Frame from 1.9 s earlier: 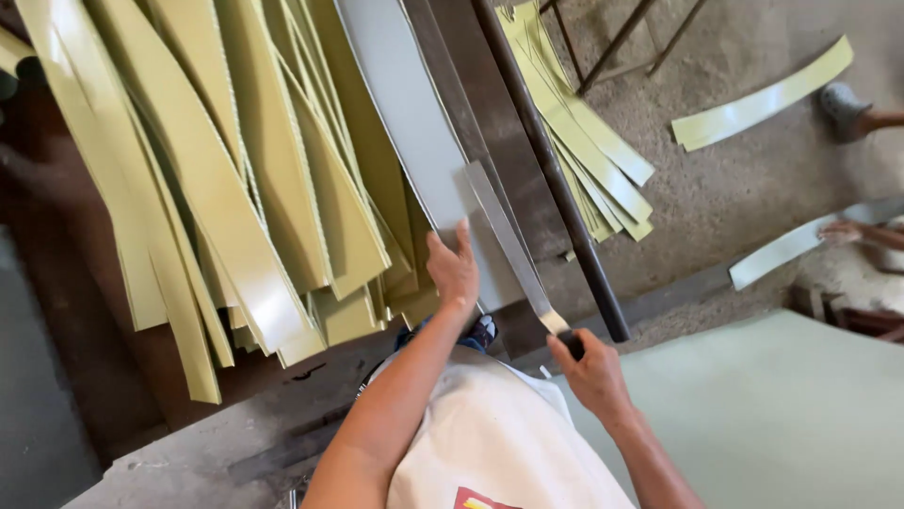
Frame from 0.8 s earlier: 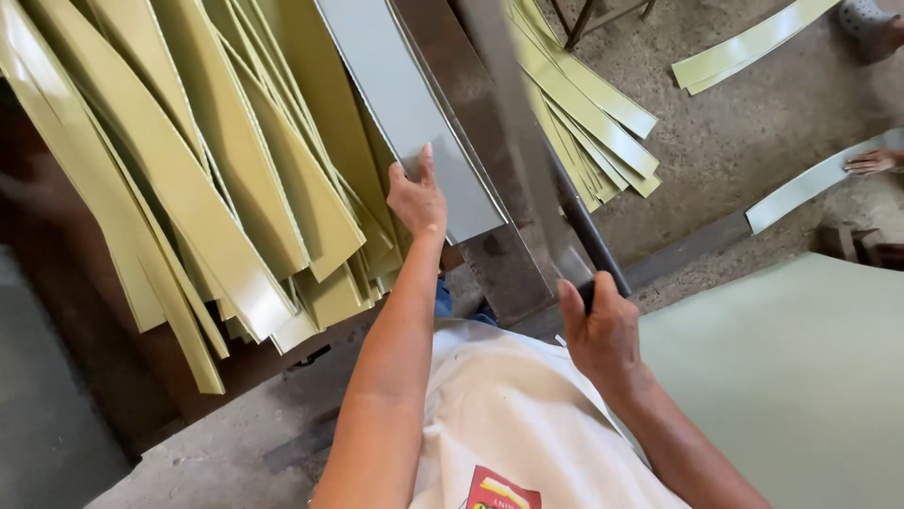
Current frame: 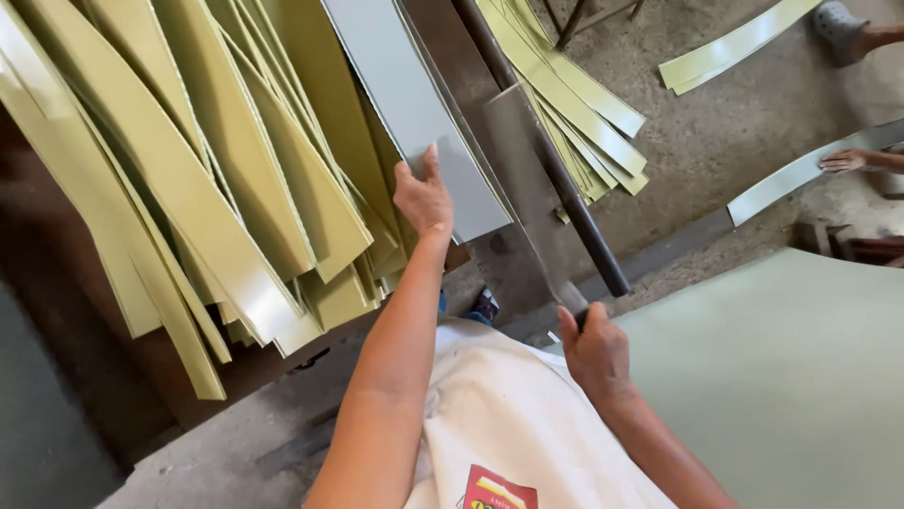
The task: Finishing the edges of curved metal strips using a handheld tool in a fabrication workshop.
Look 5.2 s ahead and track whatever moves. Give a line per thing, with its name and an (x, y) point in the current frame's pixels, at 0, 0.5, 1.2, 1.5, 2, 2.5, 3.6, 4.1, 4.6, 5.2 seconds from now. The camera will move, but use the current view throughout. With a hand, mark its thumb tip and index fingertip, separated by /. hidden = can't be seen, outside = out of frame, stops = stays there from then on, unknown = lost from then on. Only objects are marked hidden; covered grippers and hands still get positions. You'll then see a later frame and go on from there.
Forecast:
curved gray sheet-metal strip: (401, 96) (392, 102) (391, 123) (382, 107) (378, 105) (376, 100) (402, 138) (421, 164) (436, 182) (446, 195)
flat steel bar tool with black handle: (537, 212) (509, 240) (524, 156) (463, 181) (482, 147) (480, 184) (472, 181) (473, 177) (479, 181) (495, 193)
left hand: (427, 149)/(414, 169) (424, 154)/(411, 177) (429, 188)/(394, 181) (431, 187)/(410, 181) (432, 182)/(411, 179) (431, 183)/(412, 178) (426, 175)/(407, 180) (449, 210)/(428, 205) (424, 166)/(406, 171) (428, 167)/(407, 174)
right hand: (560, 312)/(586, 327) (552, 320)/(569, 333) (535, 272)/(555, 290) (504, 249)/(526, 263) (503, 256)/(526, 273) (514, 272)/(539, 286) (504, 258)/(529, 273) (508, 264)/(535, 282) (513, 256)/(539, 271) (527, 280)/(551, 295)

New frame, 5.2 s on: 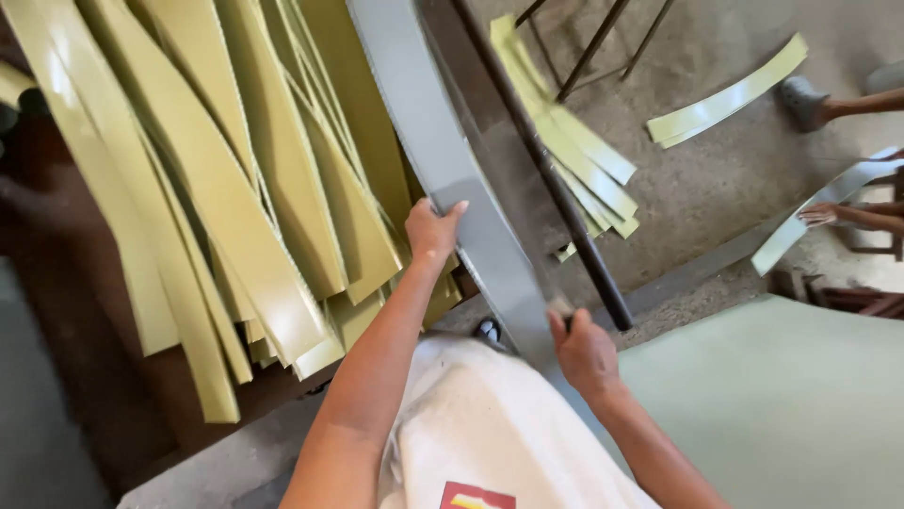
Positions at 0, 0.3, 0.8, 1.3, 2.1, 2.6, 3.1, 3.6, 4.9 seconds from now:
curved gray sheet-metal strip: (480, 233) (488, 239) (490, 245) (486, 240) (491, 266) (496, 264) (497, 269) (502, 289) (503, 286)
flat steel bar tool with black handle: (530, 233) (535, 239) (515, 203) (512, 216) (525, 233) (541, 162) (508, 214) (511, 235) (502, 159)
left hand: (466, 207)/(444, 212) (484, 239)/(448, 219) (462, 200)/(419, 122) (462, 201)/(421, 123) (450, 189)/(399, 109) (455, 191)/(403, 111) (456, 190)/(405, 110) (471, 224)/(420, 146) (452, 191)/(404, 105)
right hand: (562, 315)/(582, 330) (559, 321)/(577, 342) (550, 286)/(566, 300) (539, 286)/(562, 304) (546, 322)/(567, 346) (542, 266)/(562, 286) (548, 274)/(564, 289) (536, 310)/(557, 325) (522, 253)/(547, 270)

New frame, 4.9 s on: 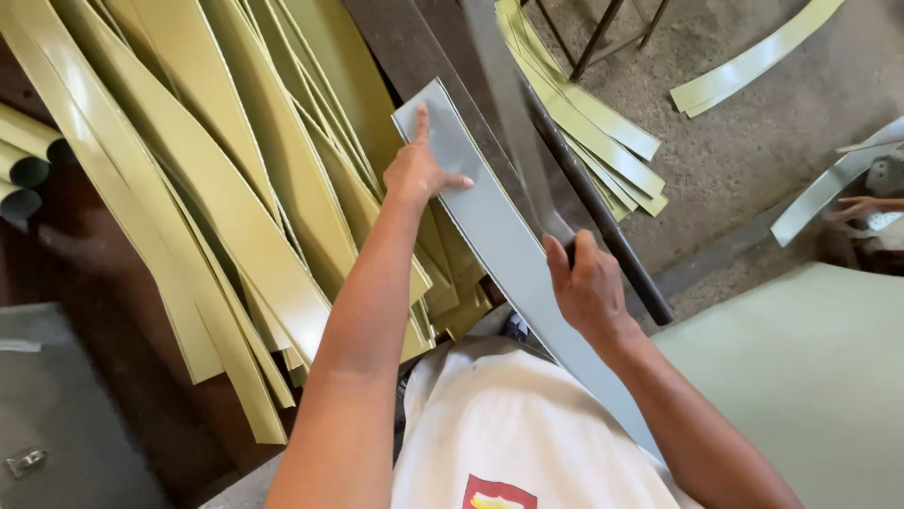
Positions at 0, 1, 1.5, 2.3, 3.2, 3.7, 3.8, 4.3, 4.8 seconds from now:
curved gray sheet-metal strip: (528, 280) (536, 284) (534, 286) (576, 318) (405, 65) (436, 81) (451, 93) (443, 76) (465, 121)
flat steel bar tool with black handle: (523, 148) (509, 129) (533, 195) (637, 204) (571, 220) (575, 261) (583, 261) (575, 263) (572, 273)
left hand: (471, 184)/(417, 97) (470, 192)/(415, 105) (465, 187)/(411, 97) (446, 284)/(429, 226) (440, 175)/(446, 195) (517, 217)/(490, 194) (549, 225)/(513, 194) (565, 234)/(531, 192) (531, 224)/(520, 193)
right hand: (548, 248)/(575, 263) (532, 207)/(556, 226) (558, 274)/(582, 289) (661, 304)/(685, 313) (608, 294)/(618, 302) (620, 322)/(635, 319) (624, 321)/(638, 316) (602, 330)/(623, 336) (605, 338)/(622, 348)

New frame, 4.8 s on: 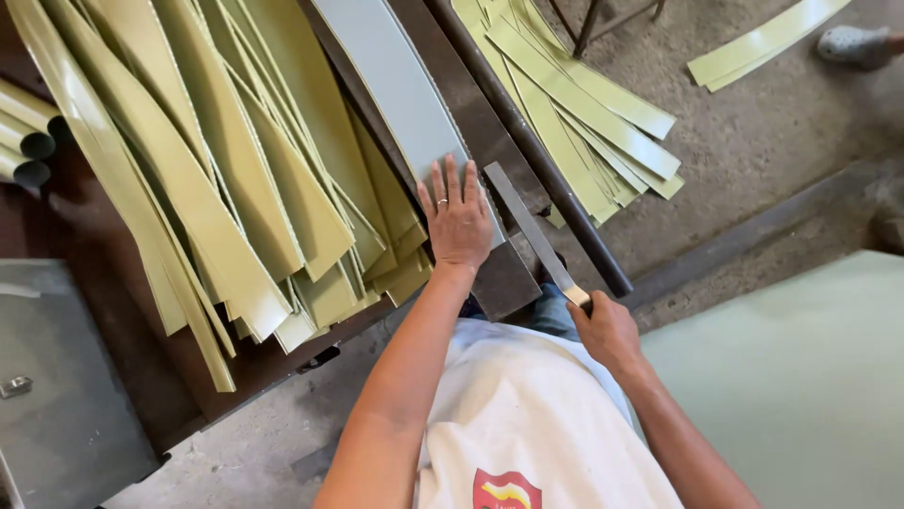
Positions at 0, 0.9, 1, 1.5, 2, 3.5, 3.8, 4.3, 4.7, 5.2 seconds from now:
curved gray sheet-metal strip: (404, 92) (384, 97) (383, 99) (380, 100) (394, 107) (406, 127) (402, 125) (395, 124) (396, 120) (402, 118)
flat steel bar tool with black handle: (537, 240) (592, 329) (618, 263) (546, 261) hidden (595, 96) (535, 181) (509, 193) (516, 174) (471, 164)
left hand: (482, 192)/(469, 161) (470, 183)/(455, 153) (471, 182)/(456, 152) (470, 184)/(454, 153) (468, 186)/(444, 158) (457, 183)/(435, 152) (452, 170)/(432, 146) (433, 149)/(414, 124) (434, 152)/(414, 126) (442, 150)/(423, 123)
right hand: (568, 305)/(588, 316) (617, 352)/(628, 380) (623, 338)/(630, 373) (588, 323)/(605, 349) (593, 290)/(598, 319) (551, 233)/(558, 249) (557, 248)/(570, 258) (543, 250)/(548, 261) (537, 234)/(537, 240) (528, 219)/(531, 221)

